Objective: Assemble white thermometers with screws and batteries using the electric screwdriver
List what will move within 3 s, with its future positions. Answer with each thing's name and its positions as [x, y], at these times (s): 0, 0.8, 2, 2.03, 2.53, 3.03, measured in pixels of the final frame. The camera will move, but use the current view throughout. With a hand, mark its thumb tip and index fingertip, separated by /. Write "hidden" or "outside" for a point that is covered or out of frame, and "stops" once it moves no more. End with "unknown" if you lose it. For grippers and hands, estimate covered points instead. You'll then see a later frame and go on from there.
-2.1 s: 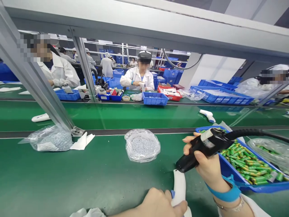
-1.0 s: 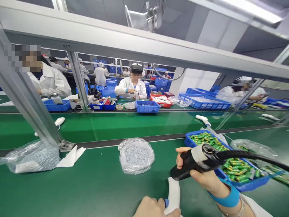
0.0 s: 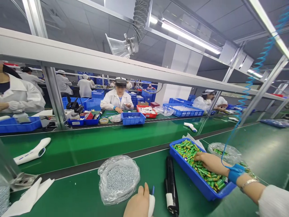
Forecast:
white and blue thermometer: [151, 206] [130, 188] [131, 207] [131, 208] [132, 215] [128, 198]
left hand: outside/[147, 184] [140, 183]/[139, 184] [117, 168]/[131, 179] [117, 168]/[131, 179] [122, 175]/[135, 183] [115, 162]/[129, 160]

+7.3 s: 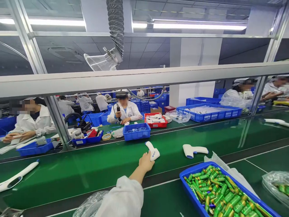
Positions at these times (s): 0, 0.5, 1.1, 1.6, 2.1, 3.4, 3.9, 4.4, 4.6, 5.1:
white and blue thermometer: [153, 151] [153, 187] outside outside outside outside outside outside outside outside
pair of green batteries: hidden hidden hidden hidden hidden hidden hidden hidden [202, 179] outside

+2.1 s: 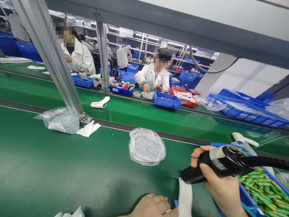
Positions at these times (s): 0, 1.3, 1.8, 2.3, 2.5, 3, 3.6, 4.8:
black electric screwdriver: [216, 164] [202, 179] [215, 189] stops
white and blue thermometer: [185, 199] [169, 191] [160, 183] [164, 171] [167, 172] [167, 178] [162, 178] [158, 171]
pair of green batteries: hidden hidden hidden hidden [240, 152] [187, 157] [178, 166] [165, 157]
left hand: outside/[184, 211] [181, 212]/[182, 177] [170, 193]/[177, 180] [182, 156]/[173, 158] [176, 142]/[169, 148] [171, 147]/[171, 156] [169, 147]/[171, 158] [159, 138]/[165, 144]
right hand: [201, 159]/[204, 149] [204, 181]/[184, 177] [238, 160]/[241, 163] unknown

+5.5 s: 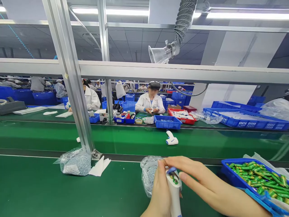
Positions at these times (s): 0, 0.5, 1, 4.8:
white and blue thermometer: [174, 194] [180, 198] [181, 192] [211, 142]
left hand: [159, 157]/[172, 169] [167, 169]/[177, 179] [166, 168]/[173, 165] [192, 182]/[188, 190]
right hand: [180, 172]/[167, 162] [184, 191]/[163, 171] [181, 177]/[166, 167] unknown

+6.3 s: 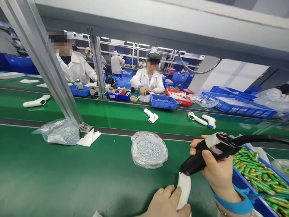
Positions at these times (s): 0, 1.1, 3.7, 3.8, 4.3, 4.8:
black electric screwdriver: [208, 153] [217, 178] [234, 151] [230, 152] [221, 162] [216, 162]
white and blue thermometer: [184, 190] [173, 189] [168, 198] stops
left hand: [190, 211]/[195, 211] outside/[185, 208] [148, 150]/[150, 154] [149, 149]/[151, 151] [156, 156]/[161, 144] [159, 157]/[164, 145]
right hand: [202, 148]/[202, 138] [199, 177]/[197, 159] [281, 159]/outside [286, 153]/[274, 130] [240, 154]/[226, 144] [232, 162]/[222, 145]

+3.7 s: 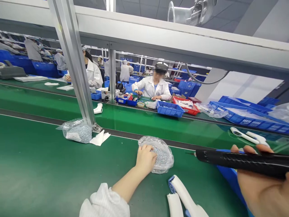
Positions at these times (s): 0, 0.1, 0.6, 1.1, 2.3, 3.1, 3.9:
black electric screwdriver: [242, 162] [238, 163] [228, 169] [223, 168] [219, 168] [206, 170] [201, 162]
white and blue thermometer: [186, 198] [186, 198] [186, 198] [186, 198] [186, 198] [188, 203] [190, 203]
left hand: [154, 155]/[156, 159] [155, 154]/[157, 156] [162, 162]/[168, 150] [165, 163]/[171, 151] [167, 165]/[170, 151] outside outside
right hand: outside outside/[282, 144] [245, 162]/[232, 153] [237, 168]/[228, 153] [228, 168]/[219, 152] [208, 173]/[197, 156] [190, 165]/[188, 153]

